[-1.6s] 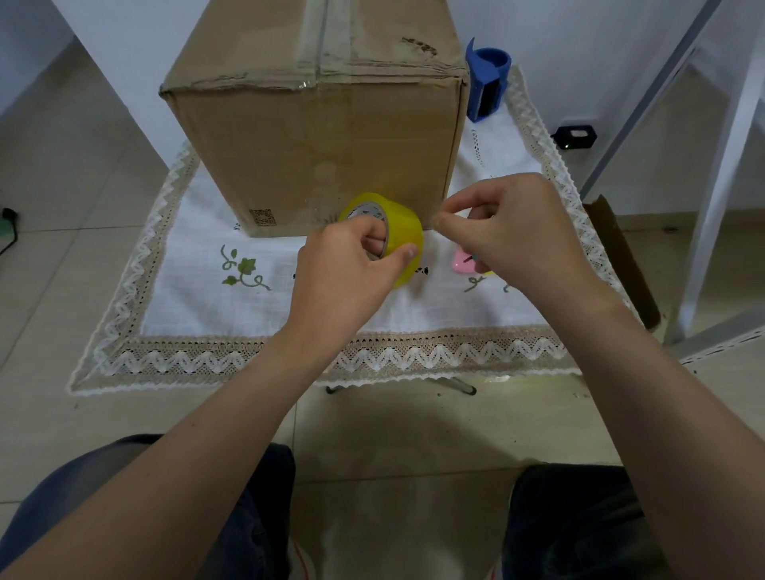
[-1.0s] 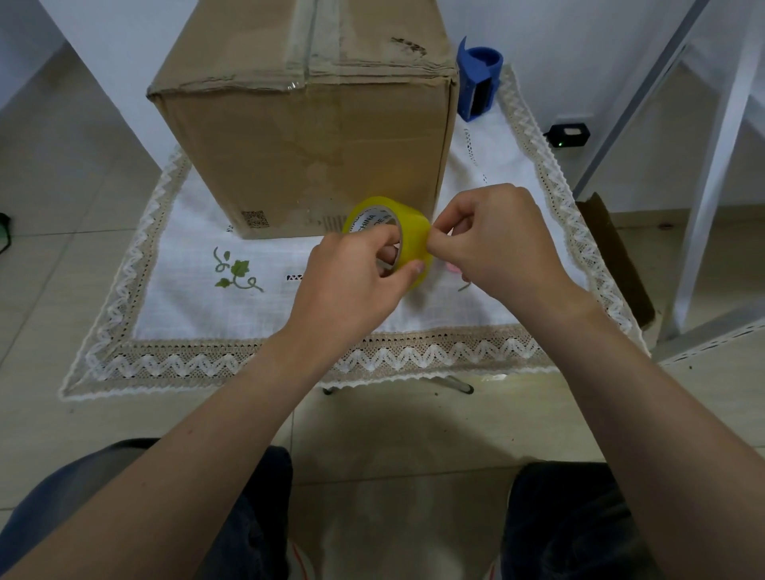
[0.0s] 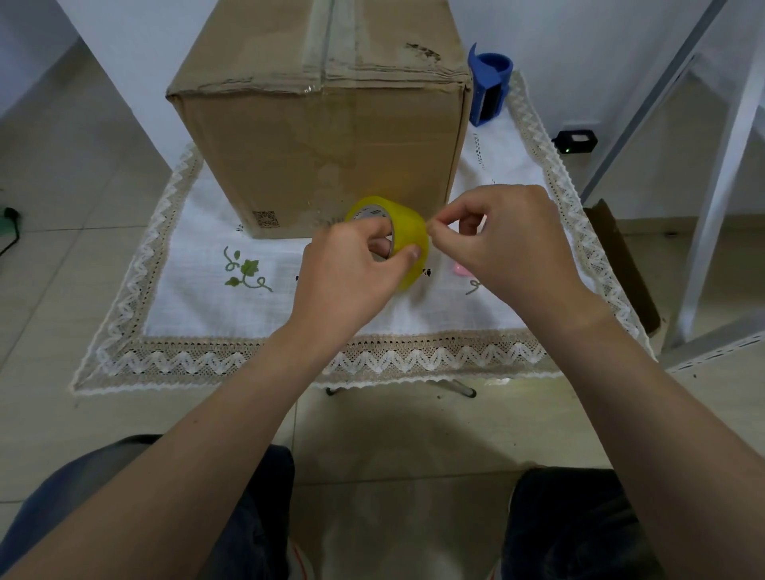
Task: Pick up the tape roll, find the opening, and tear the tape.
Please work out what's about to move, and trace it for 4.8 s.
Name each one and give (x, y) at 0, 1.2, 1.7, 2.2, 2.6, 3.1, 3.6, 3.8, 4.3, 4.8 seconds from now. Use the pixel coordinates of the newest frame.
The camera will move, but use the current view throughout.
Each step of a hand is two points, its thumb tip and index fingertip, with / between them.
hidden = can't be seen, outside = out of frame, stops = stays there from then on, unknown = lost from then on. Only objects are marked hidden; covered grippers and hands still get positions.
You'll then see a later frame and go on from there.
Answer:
yellow tape roll: (387, 242) (395, 243) (415, 250) (427, 255) (423, 254) (416, 252) (424, 255) (425, 250) (416, 257) (416, 254)
left hand: (415, 246)/(398, 257) (411, 248)/(381, 267) (433, 244)/(416, 253) (428, 238)/(419, 262) (424, 228)/(401, 263) (421, 213)/(410, 249) (418, 223)/(414, 200) (412, 220)/(423, 208) (409, 222)/(421, 213) (416, 226)/(425, 192)
right hand: (430, 220)/(430, 229) (429, 227)/(421, 234) (434, 212)/(435, 217) (443, 200)/(443, 210) (440, 196)/(441, 204) (443, 184)/(444, 192) (436, 186)/(437, 191) (437, 185)/(438, 188) (413, 206)/(420, 192) (432, 192)/(436, 213)

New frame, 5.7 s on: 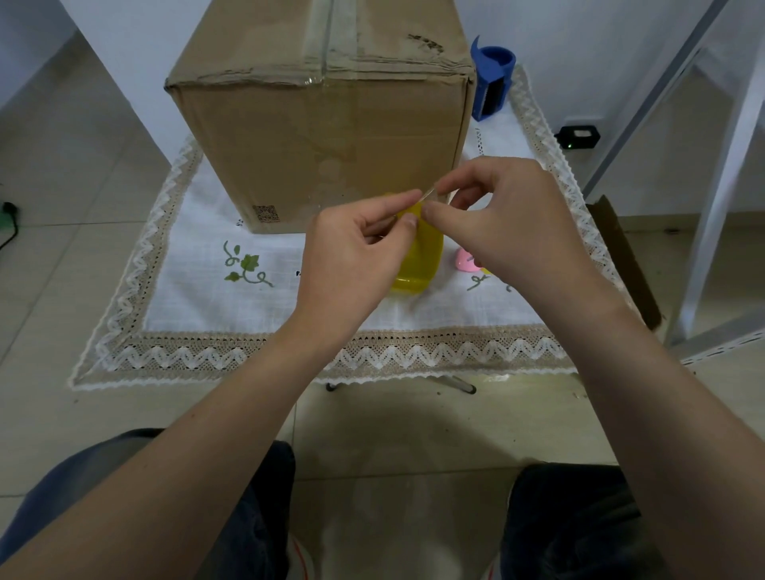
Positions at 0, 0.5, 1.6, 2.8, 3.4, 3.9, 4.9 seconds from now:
yellow tape roll: (412, 245) (414, 245) (408, 255) (426, 243) (418, 231) (423, 235) (509, 200)
left hand: (407, 216)/(415, 188) (409, 216)/(413, 187) (402, 200)/(415, 205) (419, 217)/(417, 178) (413, 221)/(397, 187) (410, 219)/(421, 218) (429, 199)/(454, 215)
right hand: (428, 200)/(432, 188) (434, 201)/(435, 209) (443, 198)/(423, 195) (435, 195)/(441, 210) (430, 194)/(447, 211) (422, 192)/(457, 246) (502, 182)/(515, 201)

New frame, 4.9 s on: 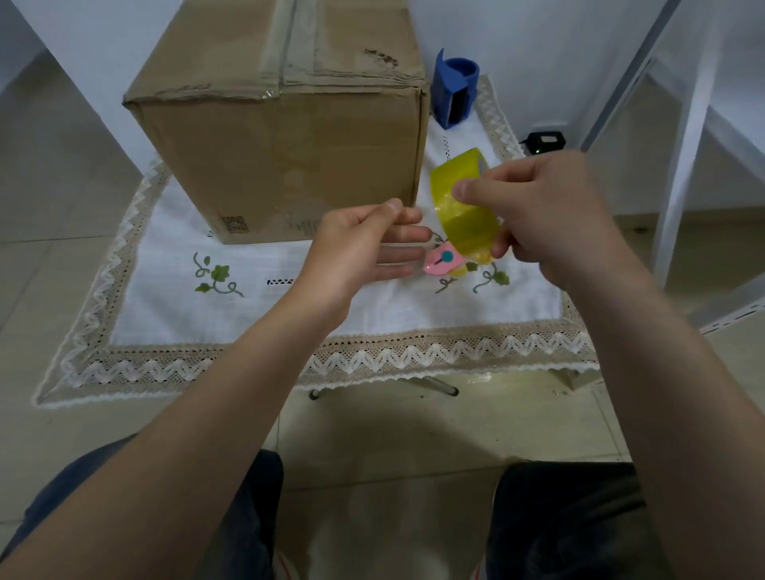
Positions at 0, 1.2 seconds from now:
yellow tape roll: (466, 206) (479, 189)
left hand: (391, 206)/(416, 221) (398, 233)/(411, 232)
right hand: (457, 188)/(472, 206) (440, 262)/(445, 249)

